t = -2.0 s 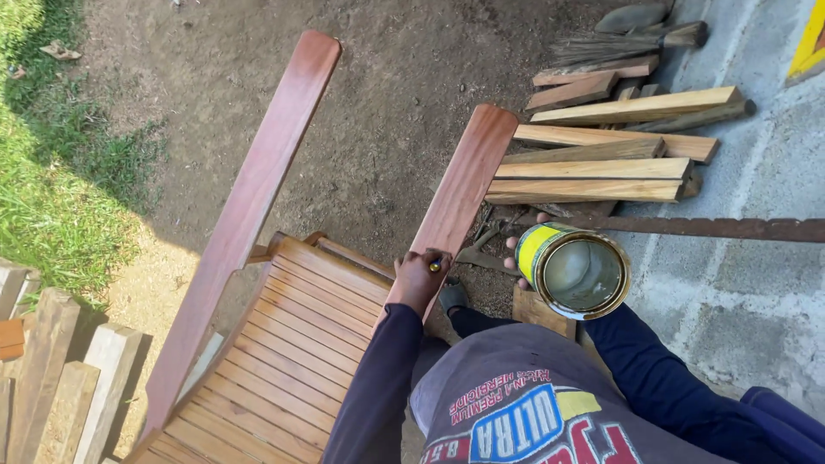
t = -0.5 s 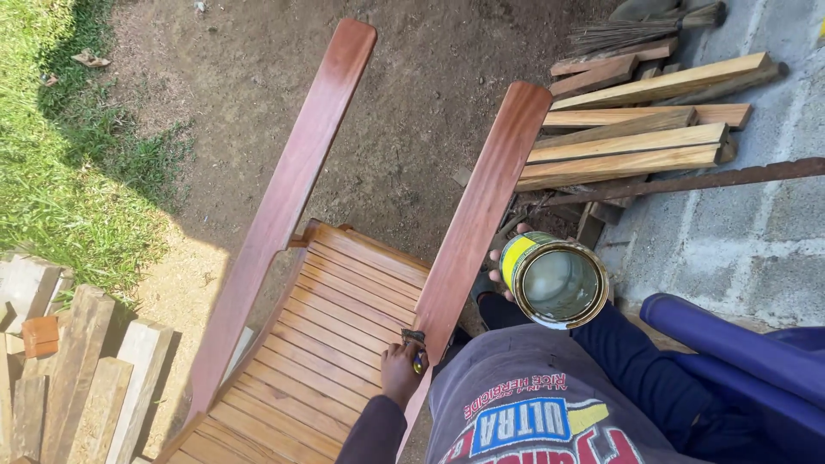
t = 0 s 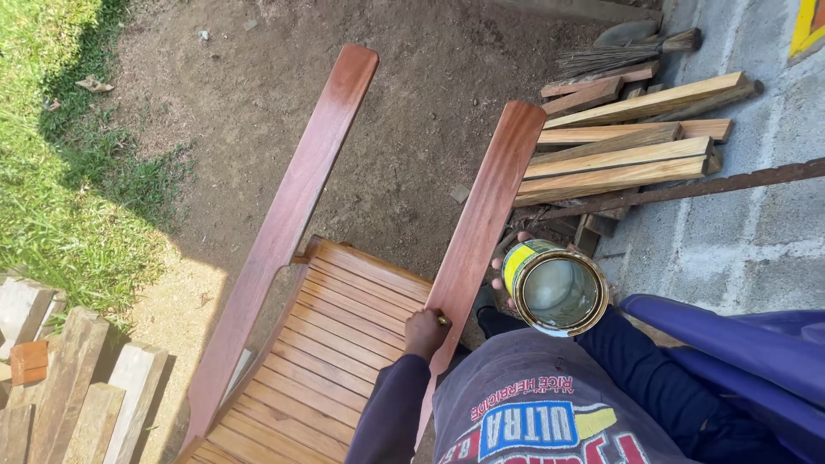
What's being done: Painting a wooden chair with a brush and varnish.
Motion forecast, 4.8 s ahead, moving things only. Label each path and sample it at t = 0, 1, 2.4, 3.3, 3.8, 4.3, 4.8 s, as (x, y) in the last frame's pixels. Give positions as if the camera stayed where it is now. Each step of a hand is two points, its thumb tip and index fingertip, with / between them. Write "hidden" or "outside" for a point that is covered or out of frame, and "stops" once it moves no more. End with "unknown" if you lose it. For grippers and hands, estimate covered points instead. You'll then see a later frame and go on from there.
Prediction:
paintbrush with blue and yellow handle: (440, 318) (412, 369) (427, 344) (416, 380) (446, 326) (432, 344) (434, 338)
open varnish can with yellow-green label: (556, 287) (526, 291) (546, 292) (547, 289) (554, 295) stops
left hand: (446, 320)/(441, 320) (420, 374)/(420, 366) (434, 351)/(429, 350) (426, 378)/(423, 370) (455, 332)/(448, 328) (444, 352)/(441, 341) (440, 343)/(435, 343)
right hand: (575, 242)/(521, 236) (541, 247)/(491, 246) (560, 252)/(512, 244) (563, 249)/(514, 242) (558, 253)/(523, 247) (564, 254)/(525, 245) (571, 251)/(528, 244)

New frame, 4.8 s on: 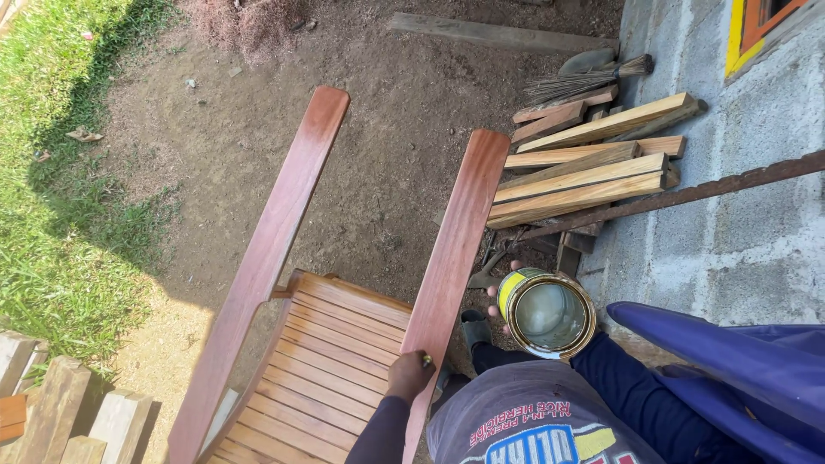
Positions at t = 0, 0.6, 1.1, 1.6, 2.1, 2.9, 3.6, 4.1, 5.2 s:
paintbrush with blue and yellow handle: (425, 358) (424, 327) (410, 370) (440, 341) (462, 285) (421, 350) (442, 288) (421, 351) (449, 298)
open varnish can with yellow-green label: (547, 313) (556, 311) (549, 312) (573, 285) (600, 298) (575, 281) (578, 287) (569, 287) (588, 291)
left hand: (432, 364)/(427, 363) (436, 336)/(431, 324) (420, 371)/(414, 365) (450, 344)/(444, 338) (471, 291)/(463, 287) (435, 346)/(430, 338) (454, 293)/(449, 284) (428, 349)/(423, 344) (466, 300)/(458, 289)
right hand: (557, 273)/(513, 265) (570, 271)/(521, 263) (556, 273)/(514, 264) (576, 248)/(538, 238) (598, 258)/(566, 244) (587, 246)/(542, 235) (594, 247)/(546, 238) (570, 248)/(534, 239) (595, 258)/(556, 244)

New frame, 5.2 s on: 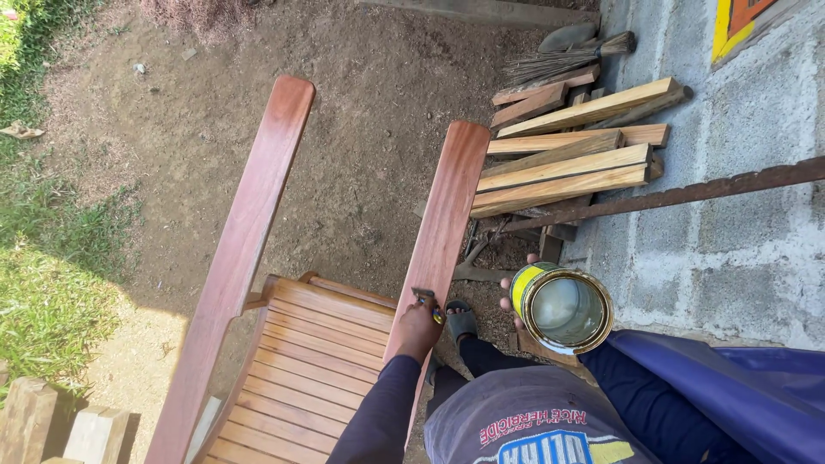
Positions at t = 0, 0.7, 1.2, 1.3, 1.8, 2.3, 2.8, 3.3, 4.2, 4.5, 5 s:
paintbrush with blue and yellow handle: (429, 307) (432, 317) (396, 410) (383, 427) outside outside outside outside outside outside outside
open varnish can with yellow-green label: (563, 307) (557, 310) (482, 367) (462, 381) (345, 446) outside outside (415, 415) (392, 452) (396, 452) (400, 444)
left hand: (446, 308)/(438, 297) (443, 327)/(437, 317) (406, 418)/(401, 407) (395, 433)/(390, 421) outside outside outside outside outside outside outside
right hand: (569, 273)/(531, 259) (565, 278)/(523, 264) (478, 327)/(445, 322) (456, 341)/(423, 337) (346, 406)/(303, 415) outside (328, 423)/(289, 439) (439, 373)/(395, 378) (411, 398)/(359, 401) (414, 399)/(365, 400) (414, 389)/(379, 406)

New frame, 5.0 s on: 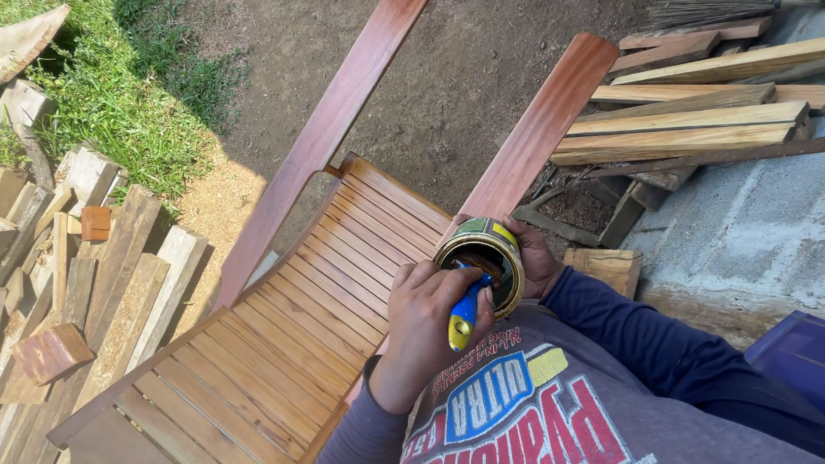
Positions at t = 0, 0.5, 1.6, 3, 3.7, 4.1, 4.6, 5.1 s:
right hand: (506, 216)/(465, 231) (507, 217)/(465, 232) (507, 222)/(459, 226) (508, 227)/(462, 230) (507, 230)/(461, 232) stops

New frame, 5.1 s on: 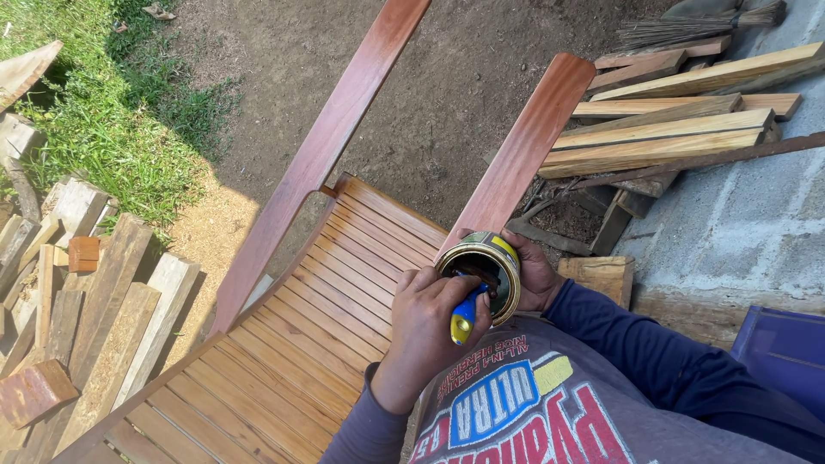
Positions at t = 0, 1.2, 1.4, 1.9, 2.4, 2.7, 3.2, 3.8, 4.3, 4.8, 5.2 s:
paintbrush with blue and yellow handle: hidden (472, 302) (476, 301) (470, 308) (387, 269) (451, 192) (522, 101) (523, 93) (526, 92) (533, 85) (531, 85)
open varnish can with yellow-green label: (478, 277) (485, 280) (487, 280) (499, 271) (548, 270) (599, 277) (684, 293) (709, 290) (707, 287) stops
right hand: (505, 230)/(460, 234) (513, 235)/(466, 239) (515, 235)/(469, 239) (534, 229)/(488, 229) (579, 227)/(525, 224) (629, 232)/(569, 220) (714, 245)/(647, 226) (745, 246)/(674, 224) stops

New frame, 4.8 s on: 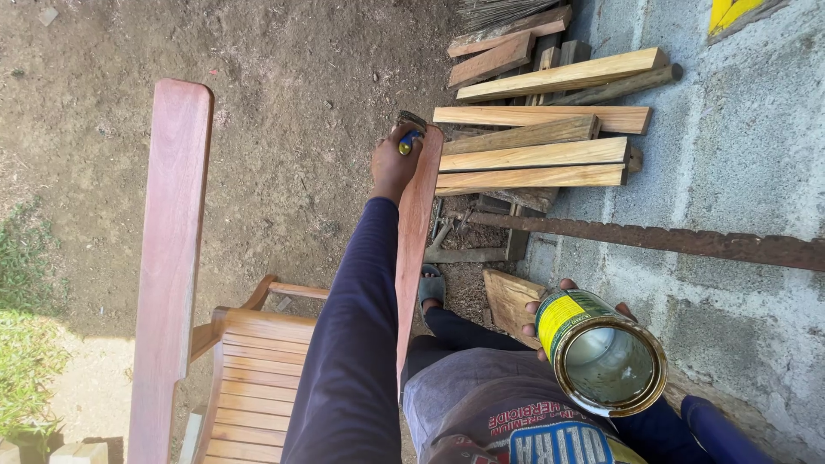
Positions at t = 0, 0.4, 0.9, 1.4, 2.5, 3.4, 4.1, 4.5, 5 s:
paintbrush with blue and yellow handle: (409, 133) (408, 131) (414, 128) (410, 124) (425, 156) (427, 165) (422, 262) (426, 208) (408, 190)
open varnish can with yellow-green label: (602, 352) (600, 353) (598, 357) (598, 356) (592, 352) (591, 356) (589, 359) (584, 359) (582, 357)
left hand: (417, 139)/(412, 126) (412, 138)/(406, 133) (420, 136)/(418, 123) (417, 125)/(412, 116) (438, 164)/(432, 156) (440, 174)/(432, 166) (434, 267)/(428, 261) (433, 215)/(430, 209) (417, 192)/(412, 191)
right hand: (626, 303)/(561, 284) (626, 303)/(562, 286) (622, 307)/(560, 289) (622, 309)/(561, 290) (613, 304)/(553, 287) (614, 307)/(555, 289) (613, 311)/(553, 291) (608, 310)/(544, 294) (602, 308)/(542, 293)

